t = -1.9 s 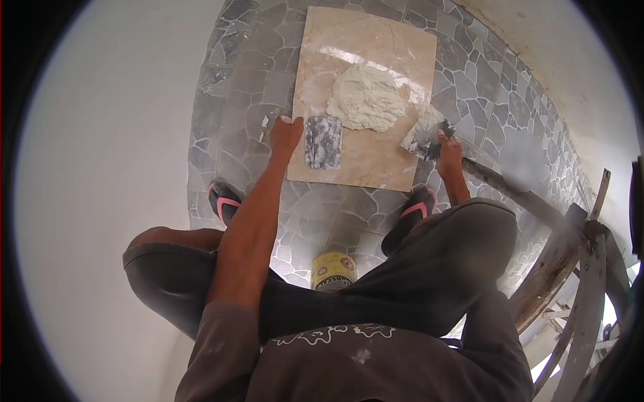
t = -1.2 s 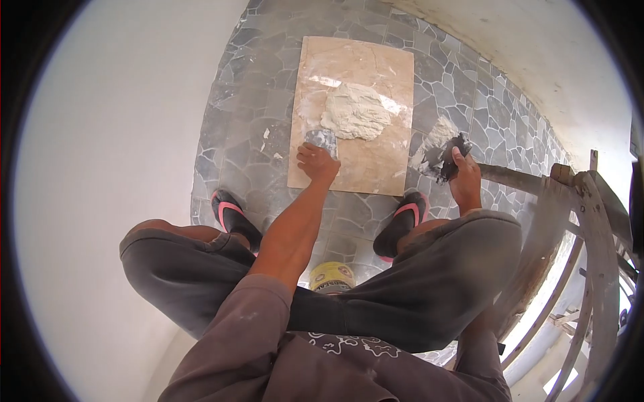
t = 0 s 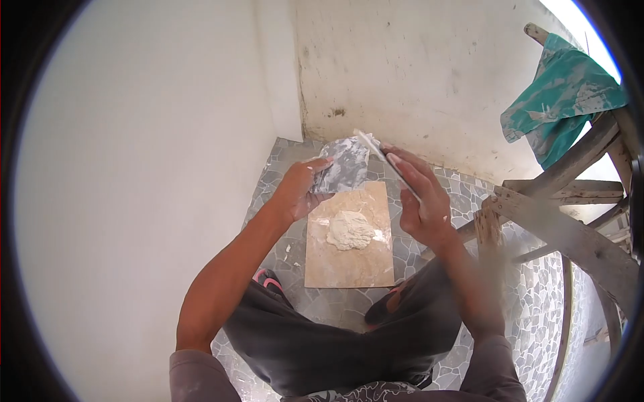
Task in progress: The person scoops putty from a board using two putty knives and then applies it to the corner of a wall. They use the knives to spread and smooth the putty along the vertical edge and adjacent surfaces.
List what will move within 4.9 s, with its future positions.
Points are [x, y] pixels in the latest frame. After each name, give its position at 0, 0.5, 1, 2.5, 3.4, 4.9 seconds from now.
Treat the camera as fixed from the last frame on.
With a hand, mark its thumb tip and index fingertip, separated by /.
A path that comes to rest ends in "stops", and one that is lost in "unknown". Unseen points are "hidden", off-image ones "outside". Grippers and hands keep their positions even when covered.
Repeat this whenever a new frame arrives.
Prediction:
dark steel putty knife with black grip: [387, 164] [330, 190] [338, 181] [378, 135] [364, 141] [335, 186]
gray putty knife mottled with white putty: [342, 166] [335, 161] [334, 151] [335, 160] [337, 161] [320, 188]
left hand: [329, 159]/[338, 162] [319, 160]/[331, 165] [324, 146]/[331, 150] [323, 146]/[330, 153] [331, 141]/[337, 151] [318, 172]/[310, 177]
right hand: [398, 184]/[392, 159] [352, 202]/[325, 183] [353, 189]/[333, 171] [382, 123]/[381, 135] [366, 122]/[362, 141] [353, 195]/[340, 184]

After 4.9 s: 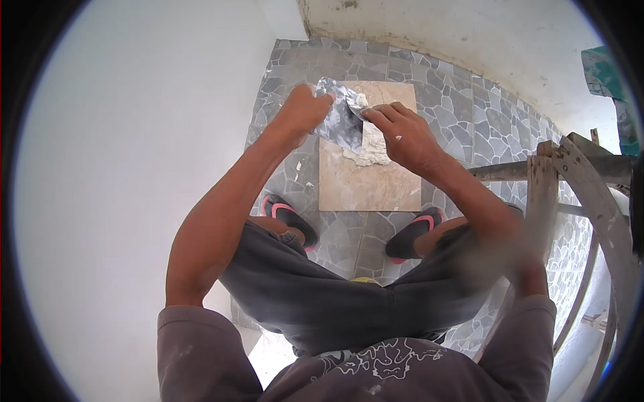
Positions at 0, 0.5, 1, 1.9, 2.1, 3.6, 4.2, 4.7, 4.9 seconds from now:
dark steel putty knife with black grip: [360, 116] [367, 116] [376, 116] [339, 37] [288, 108] [133, 385] hidden hidden hidden
gray putty knife mottled with white putty: [337, 114] [337, 106] [350, 113] [327, 142] hidden hidden hidden hidden hidden
left hand: [334, 96]/[322, 101] [344, 95]/[335, 80] [356, 107]/[354, 98] [312, 151]/[315, 145] [336, 185]/[335, 179] outside/[159, 398] unknown
right hand: [386, 129]/[368, 114] [382, 124]/[376, 120] [397, 121]/[388, 117] [366, 19]/[359, 5] [311, 91]/[304, 82] [130, 388]/[123, 375] unknown

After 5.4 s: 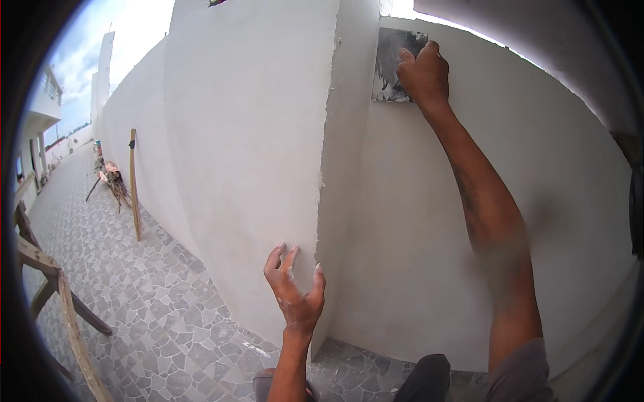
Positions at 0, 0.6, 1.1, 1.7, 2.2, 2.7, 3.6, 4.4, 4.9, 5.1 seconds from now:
dark steel putty knife with black grip: [399, 65] [400, 67] [370, 62] [398, 126] [394, 145] [377, 185] [375, 190] [375, 193] [348, 168] [359, 178]
left hand: [315, 270]/[294, 250] [310, 268]/[291, 246] [310, 268]/[292, 247] [311, 268]/[293, 246] [310, 265]/[292, 245] [309, 264]/[293, 244] [310, 264]/[294, 243] [311, 263]/[296, 246] [340, 315]/[348, 312] [351, 331]/[358, 326]
right hand: [401, 52]/[424, 53] [404, 61]/[415, 48] [367, 74]/[378, 50] [403, 119]/[413, 118] [397, 142]/[407, 144] [385, 184]/[393, 186] [382, 190]/[395, 192] [377, 197]/[385, 200] [341, 201]/[349, 190] [359, 196]/[367, 192]

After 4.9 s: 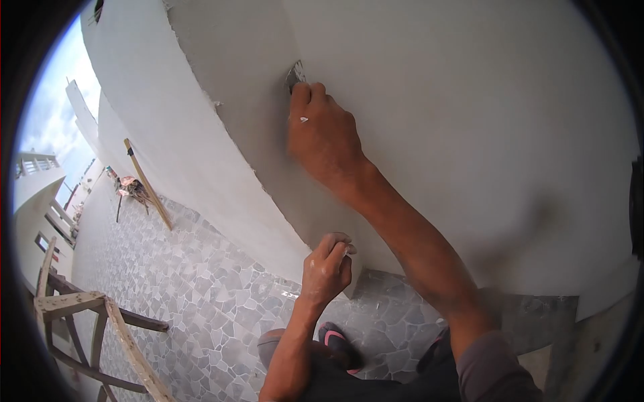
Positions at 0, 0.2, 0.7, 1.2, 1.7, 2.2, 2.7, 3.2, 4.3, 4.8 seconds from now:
dark steel putty knife with black grip: [296, 78] [310, 84] [352, 93] [339, 99] [344, 121] [346, 99] [337, 101] [294, 79] [351, 119] [353, 147]
left hand: [344, 256]/[351, 252] [364, 272]/[371, 264] [368, 279]/[372, 267] [365, 280]/[367, 268] [326, 248]/[326, 238] [295, 231]/[265, 212] [293, 232]/[266, 211] [291, 232]/[265, 211] [293, 230]/[266, 211] [297, 226]/[268, 211]
right hand: [302, 119]/[305, 103] [318, 105]/[327, 98] [353, 84]/[369, 84] [350, 94]/[366, 91] [352, 116]/[367, 116] [348, 92]/[366, 91] [334, 103]/[348, 94] [300, 120]/[307, 98] [358, 113]/[365, 108] [358, 148]/[366, 143]

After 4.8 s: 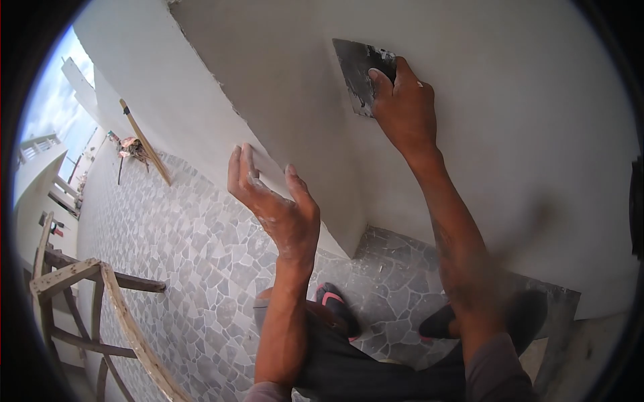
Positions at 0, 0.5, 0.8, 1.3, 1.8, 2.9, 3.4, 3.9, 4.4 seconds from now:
dark steel putty knife with black grip: [365, 76] [368, 80] [353, 51] [353, 58] [370, 112] [371, 99] [364, 92] [357, 89] [322, 80]
left hand: [289, 169]/[249, 147] [290, 169]/[250, 148] [289, 170]/[249, 149] [289, 171]/[249, 149] [291, 172]/[251, 147] [299, 168]/[252, 147] [296, 174]/[251, 147] [304, 173]/[254, 147] [299, 177]/[253, 147]
right hand: [372, 76]/[382, 73] [380, 70]/[387, 69] [366, 42]/[378, 40] [367, 52]/[380, 50] [381, 115]/[390, 113] [377, 99]/[384, 97] [373, 86]/[385, 87] [365, 97]/[372, 90] [325, 117]/[335, 92]

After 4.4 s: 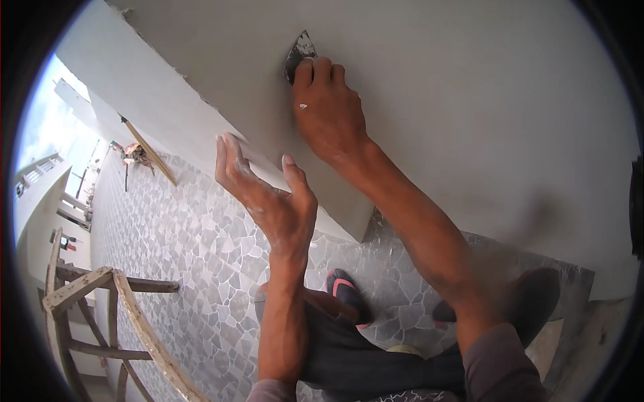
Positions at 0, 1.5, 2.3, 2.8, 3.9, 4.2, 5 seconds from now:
dark steel putty knife with black grip: [301, 60] [358, 63] [346, 57] [353, 47] [357, 56] [354, 54] [352, 64]
left hand: [284, 163]/[231, 136] [292, 162]/[228, 137] [288, 169]/[224, 138] [290, 169]/[223, 140] [296, 168]/[226, 138] [301, 164]/[229, 138] [303, 163]/[231, 137]
right hand: [309, 98]/[316, 70] [365, 57]/[389, 59] [359, 46]/[380, 42] [362, 41]/[382, 38] [364, 53]/[379, 45] [363, 51]/[379, 41] [364, 70]/[378, 61]

